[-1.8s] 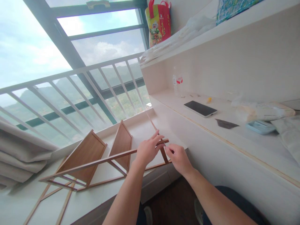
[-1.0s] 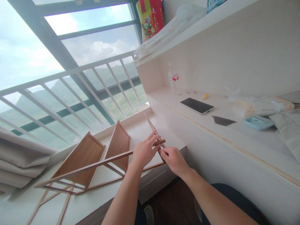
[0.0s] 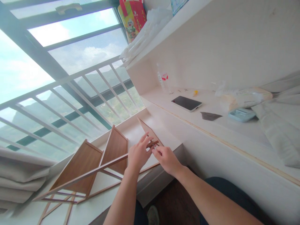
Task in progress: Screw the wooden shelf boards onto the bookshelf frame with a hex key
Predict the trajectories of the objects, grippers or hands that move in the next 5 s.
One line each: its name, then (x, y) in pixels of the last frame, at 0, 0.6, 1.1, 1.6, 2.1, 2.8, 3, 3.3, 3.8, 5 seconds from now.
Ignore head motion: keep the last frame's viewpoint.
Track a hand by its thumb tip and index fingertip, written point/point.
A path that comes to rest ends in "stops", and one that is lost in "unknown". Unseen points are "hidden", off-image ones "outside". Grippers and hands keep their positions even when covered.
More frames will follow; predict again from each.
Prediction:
right hand: (153, 150)/(160, 158) (153, 149)/(154, 157) (155, 150)/(159, 159) (156, 148)/(161, 157) stops

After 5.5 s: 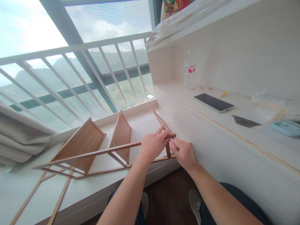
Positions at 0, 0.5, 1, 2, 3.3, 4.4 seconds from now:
metal hex key: (175, 144) (174, 144) (172, 144) (171, 146) (175, 147) (186, 137)
wooden shelf board: (163, 124) (163, 124) (165, 125) (171, 126) stops
right hand: (173, 142)/(176, 151) (172, 142)/(175, 150) (171, 141)/(172, 149) (173, 142)/(171, 154) (168, 145)/(168, 147) (180, 137)/(175, 135)

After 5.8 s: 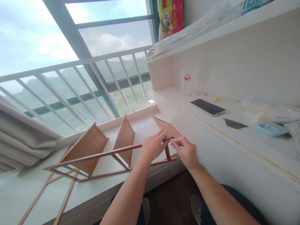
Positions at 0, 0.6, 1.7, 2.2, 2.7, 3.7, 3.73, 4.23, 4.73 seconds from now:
metal hex key: (175, 142) (174, 142) (172, 143) (171, 142) (172, 143) (171, 141) (171, 141) (172, 139) (168, 141)
wooden shelf board: (169, 129) (169, 129) (169, 129) (169, 129) (162, 126) (163, 125) (163, 125) (163, 124) (162, 122)
right hand: (173, 142)/(174, 143) (171, 142)/(173, 145) (170, 142)/(173, 147) (167, 140)/(171, 144) (167, 140)/(172, 143) (170, 143)/(169, 141) (170, 143)/(169, 141) (172, 142)/(172, 142) (167, 138)/(169, 145)

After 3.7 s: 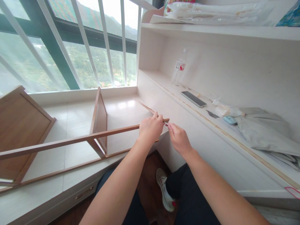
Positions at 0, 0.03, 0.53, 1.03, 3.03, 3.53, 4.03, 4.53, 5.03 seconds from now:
wooden shelf board: (150, 110) (150, 110) (149, 109) (148, 108) (154, 114) stops
wooden bookshelf frame with shelves: (90, 137) (90, 137) (90, 136) (88, 137) (91, 138) (91, 138) (91, 138) (91, 138) (109, 136)
left hand: (164, 122)/(160, 120) (164, 122)/(160, 120) (163, 122)/(160, 120) (162, 123)/(161, 117) (141, 202)/(145, 199) (178, 139)/(181, 141) (167, 126)/(172, 128) (165, 123)/(168, 126) (165, 122)/(168, 125)

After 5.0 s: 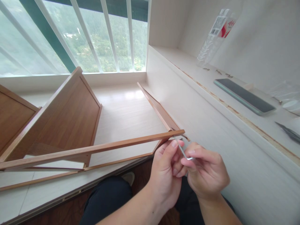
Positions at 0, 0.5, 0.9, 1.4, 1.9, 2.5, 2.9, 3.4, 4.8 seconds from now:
wooden bookshelf frame with shelves: (70, 154) (64, 153) (63, 154) (64, 153) (63, 153) (61, 154) (58, 154) stops
right hand: (183, 161)/(191, 155) (183, 158)/(190, 154) (184, 157)/(194, 154) (183, 157)/(190, 159) (180, 158)/(185, 164) (180, 159)/(192, 156) (181, 157)/(195, 158) (179, 158)/(189, 162) (180, 158)/(189, 158)

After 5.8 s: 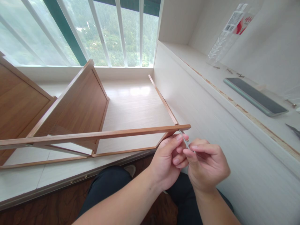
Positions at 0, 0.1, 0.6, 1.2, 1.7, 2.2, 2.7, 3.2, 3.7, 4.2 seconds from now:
wooden bookshelf frame with shelves: (72, 137) (72, 138) (74, 137) (72, 137) (71, 137) (72, 137) (70, 137) (69, 138) (67, 139) (66, 139)
right hand: (184, 149)/(194, 151) (183, 149)/(193, 152) (184, 149)/(192, 152) (184, 149)/(189, 156) (183, 151)/(193, 151) (182, 150)/(193, 150) (184, 152)/(192, 151) (185, 150)/(192, 148) (187, 149)/(194, 149) (185, 150)/(198, 148)

